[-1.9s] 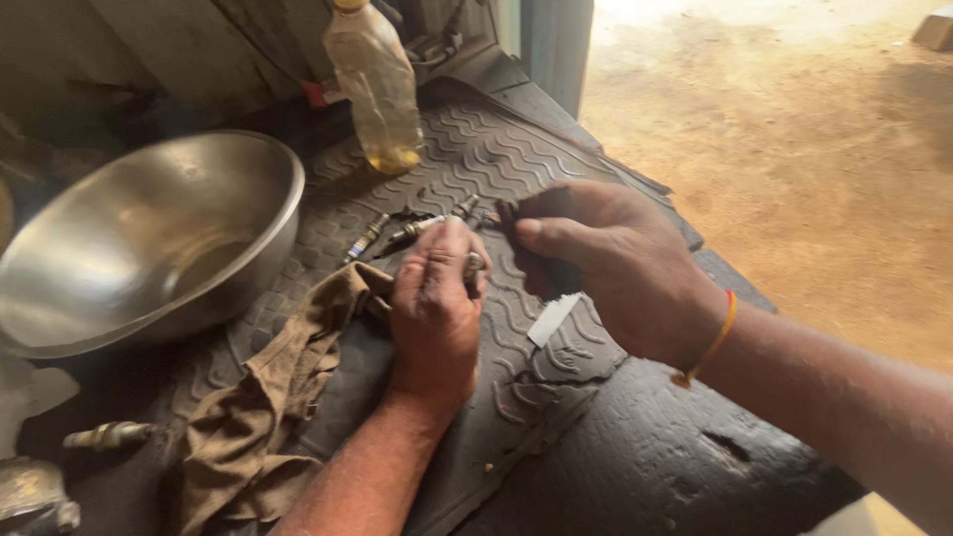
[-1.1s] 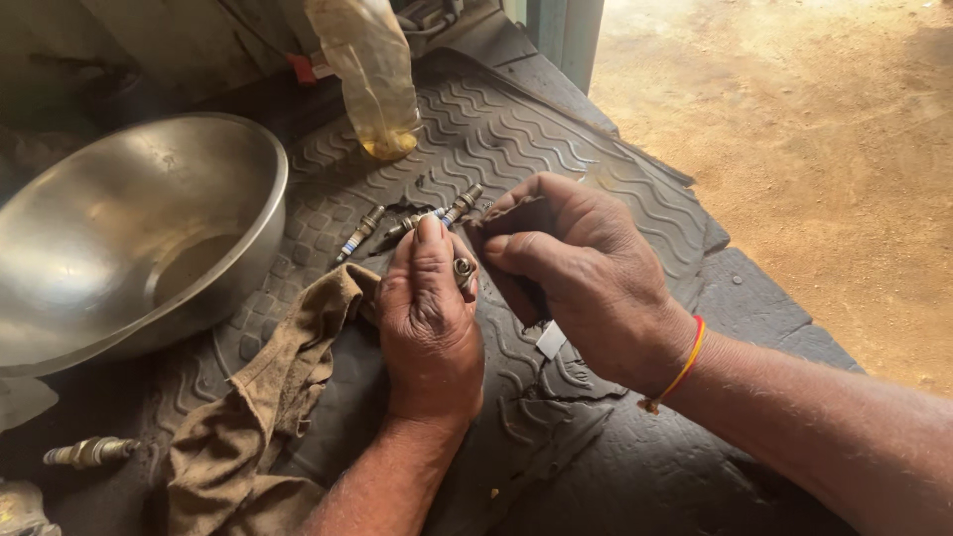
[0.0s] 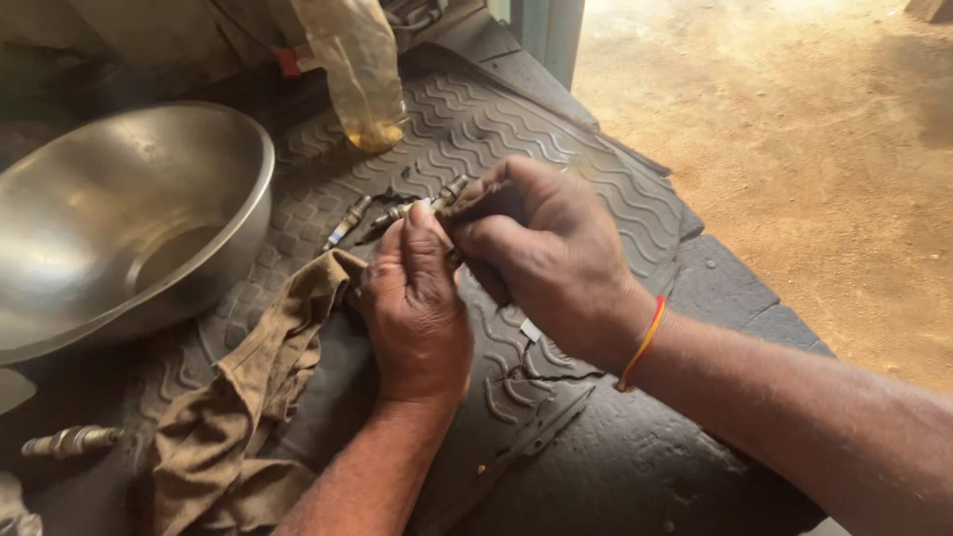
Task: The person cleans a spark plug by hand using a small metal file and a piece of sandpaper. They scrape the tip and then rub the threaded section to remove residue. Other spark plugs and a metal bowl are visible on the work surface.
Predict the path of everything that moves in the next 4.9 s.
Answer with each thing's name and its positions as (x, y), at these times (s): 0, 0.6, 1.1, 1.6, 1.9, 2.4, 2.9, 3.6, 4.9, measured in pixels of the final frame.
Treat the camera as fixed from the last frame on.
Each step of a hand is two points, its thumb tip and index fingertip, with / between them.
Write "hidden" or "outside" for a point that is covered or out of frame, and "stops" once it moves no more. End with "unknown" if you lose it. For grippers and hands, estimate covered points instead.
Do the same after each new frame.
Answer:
left hand: (421, 214)/(454, 241) (417, 212)/(447, 248) (417, 211)/(445, 236) (417, 212)/(444, 235) (417, 203)/(447, 227) (409, 201)/(441, 232) (415, 209)/(440, 228) (416, 218)/(440, 232) (396, 214)/(452, 258)
right hand: (470, 237)/(464, 230) (462, 223)/(459, 215) (457, 224)/(452, 220) (462, 231)/(456, 222) (461, 221)/(458, 213) (464, 223)/(457, 214) (462, 219)/(456, 212) (450, 219)/(447, 211) (490, 211)/(484, 184)

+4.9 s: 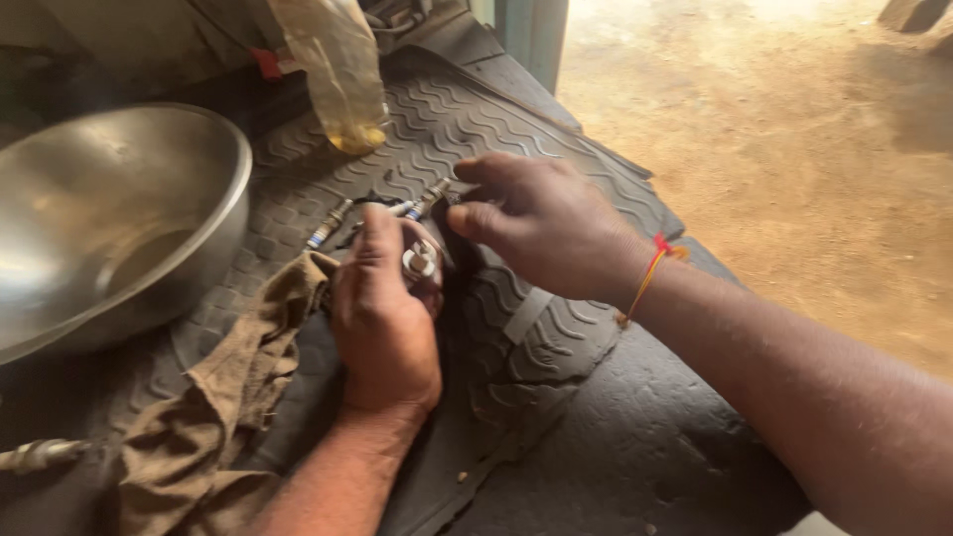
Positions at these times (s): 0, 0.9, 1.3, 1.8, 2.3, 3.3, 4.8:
spark plug: (420, 264) (421, 254) (419, 251) (426, 251) (438, 253) (435, 252) (446, 230)
small flat metal file: (527, 314) (501, 214) (471, 234) (475, 240) (490, 238) (489, 233) (485, 209)
left hand: (366, 211)/(425, 255) (386, 211)/(424, 247) (387, 205)/(422, 243) (394, 206)/(426, 245) (400, 204)/(431, 243) (402, 204)/(432, 242) (430, 230)/(441, 228)
right hand: (463, 207)/(458, 180) (475, 239)/(467, 222) (450, 236)/(457, 228) (448, 241)/(450, 231) (453, 251)/(467, 235) (453, 250)/(462, 234) (472, 215)/(470, 204)

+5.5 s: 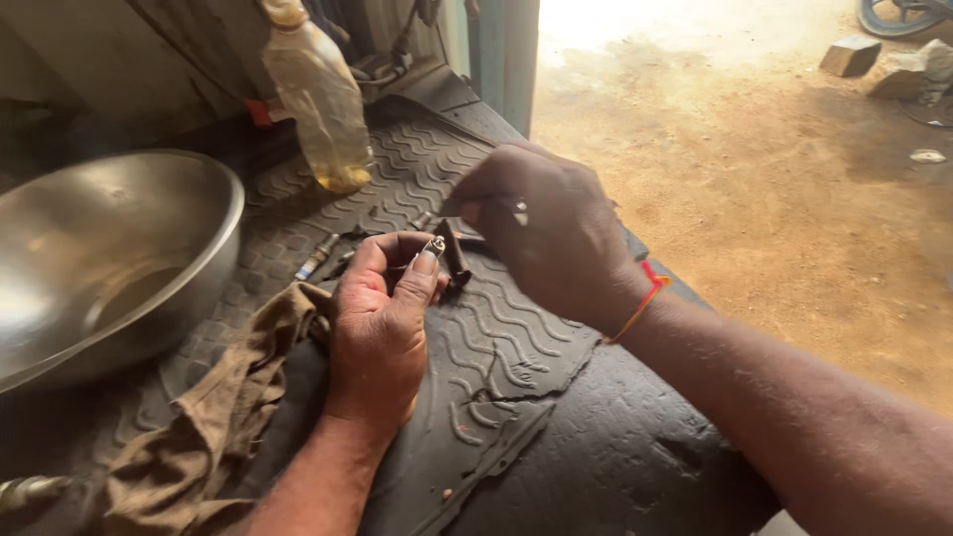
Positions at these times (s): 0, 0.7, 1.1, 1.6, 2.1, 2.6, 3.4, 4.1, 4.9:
spark plug: (433, 250) (433, 253) (457, 278) (441, 293) (450, 292) (453, 294) (462, 287) (460, 283) (467, 286)
small flat metal file: (503, 210) (492, 191) (486, 180) (475, 223) (470, 218) (466, 230) (470, 226) stops
left hand: (431, 255)/(433, 248) (433, 259)/(442, 252) (466, 289)/(467, 265) (469, 302)/(447, 286) (469, 306)/(454, 283) (479, 305)/(454, 286) (488, 300)/(459, 265) (481, 294)/(457, 276) (474, 297)/(473, 271)
right hand: (468, 203)/(462, 202) (490, 224)/(471, 205) (498, 172)/(475, 168) (467, 218)/(466, 226) (442, 251)/(470, 240) (444, 266)/(467, 253) (453, 258)/(470, 250) stops

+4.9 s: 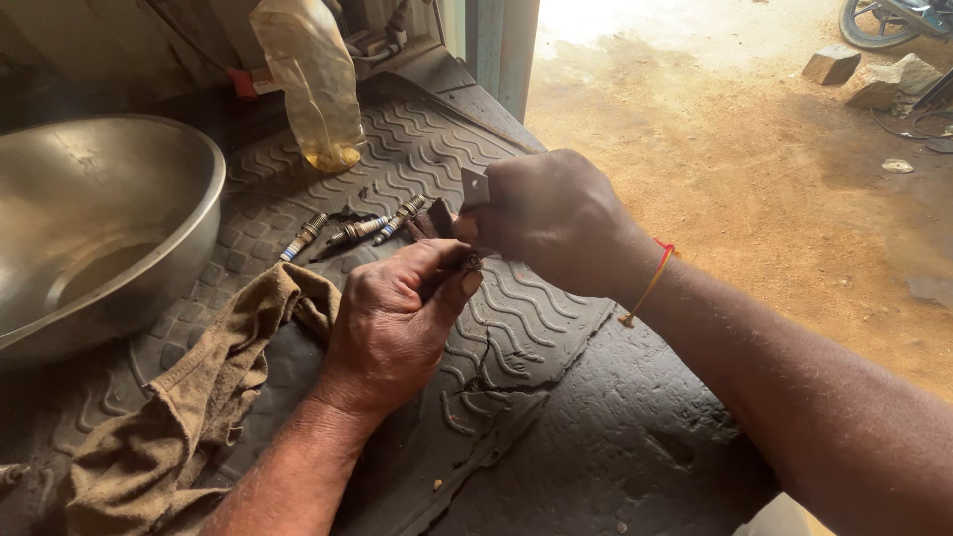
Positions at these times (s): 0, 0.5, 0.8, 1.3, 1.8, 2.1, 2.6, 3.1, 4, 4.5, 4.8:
spark plug: (471, 264) (461, 257) (451, 270) (449, 273) (449, 275) (454, 271) (458, 262) (456, 259) hidden hidden (332, 248)
small flat metal file: (474, 197) (535, 139) (482, 193) (471, 206) (459, 228) (464, 227) (471, 198) (482, 177) (476, 160) (468, 173) (490, 257)
left hand: (478, 274)/(477, 249) (469, 267)/(458, 255) (473, 279)/(449, 265) (482, 279)/(439, 270) (482, 279)/(448, 263) (474, 280)/(467, 264) (468, 272)/(458, 239) (471, 270)/(451, 261) (455, 318)/(444, 322) (422, 299)/(419, 299) (302, 234)/(329, 240)
right hand: (451, 230)/(470, 225) (514, 150)/(522, 176) (461, 222)/(476, 227) (456, 245)/(469, 235) (445, 256)/(459, 242) (452, 256)/(462, 239) (451, 233)/(465, 227) (461, 201)/(474, 216) (481, 181)/(463, 171) (461, 191)/(464, 186) (440, 256)/(419, 239)

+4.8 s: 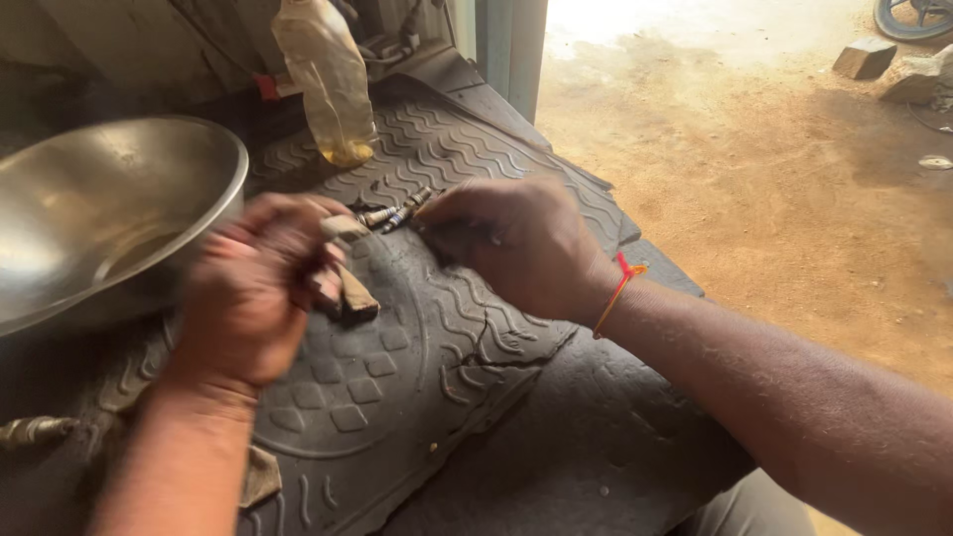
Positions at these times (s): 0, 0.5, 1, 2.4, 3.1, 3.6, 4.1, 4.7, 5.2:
spark plug: (337, 228) (398, 257) (424, 285) (439, 297) (428, 300) (427, 306) (425, 304) (421, 297) (425, 288)
small flat metal file: (484, 235) (472, 232) (522, 256) (517, 266) (513, 273) (512, 275) (512, 272) (511, 265) (508, 282)
left hand: (309, 214)/(334, 220) (380, 252)/(395, 242) (425, 287)/(442, 274) (423, 269)/(434, 271) (426, 262)/(423, 263) (430, 266)/(417, 270) (424, 263)/(423, 262) (436, 259)/(410, 269) (434, 241)/(415, 250)
right hand: (437, 234)/(417, 218) (463, 283)/(439, 259) (488, 258)/(478, 250) (480, 275)/(469, 262) (475, 281)/(464, 267) (476, 285)/(464, 268) (476, 283)/(467, 266) (480, 277)/(472, 263) (472, 282)/(458, 269)

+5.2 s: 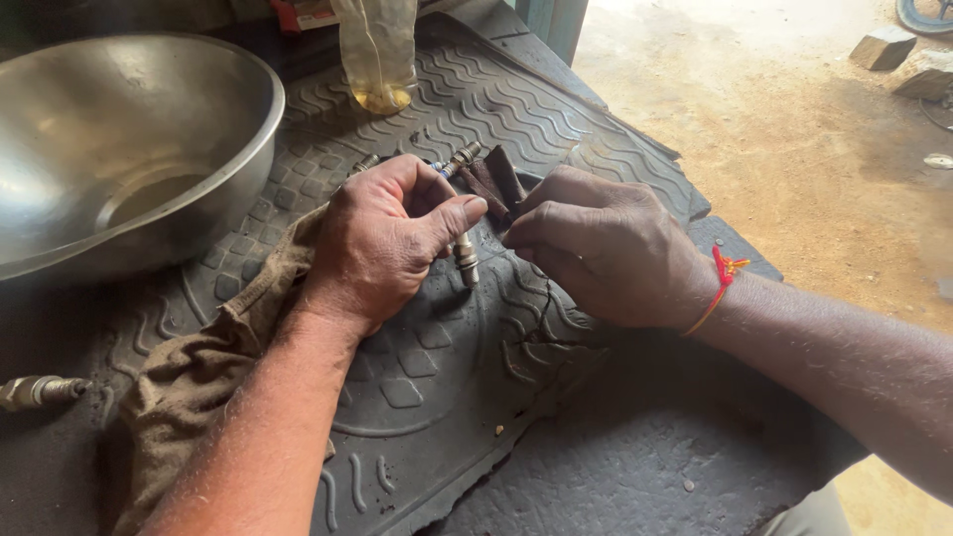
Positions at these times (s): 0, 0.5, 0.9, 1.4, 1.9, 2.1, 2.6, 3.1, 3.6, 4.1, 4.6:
left hand: (481, 206)/(458, 215) (485, 202)/(450, 219) (491, 205)/(450, 217) (487, 204)/(442, 215) (486, 205)/(442, 218) (488, 205)/(439, 217) (486, 207)/(467, 203) (482, 209)/(473, 213) (477, 206)/(482, 209) (488, 212)/(466, 212) (485, 212)/(458, 211)
right hand: (522, 254)/(511, 238) (519, 256)/(515, 248) (527, 264)/(509, 258) (520, 257)/(512, 247) (510, 263)/(505, 256) (509, 265)/(510, 253) (515, 264)/(506, 254) (509, 264)/(501, 252) (513, 263)/(505, 250) (503, 259)/(501, 244) (500, 256)/(502, 244)

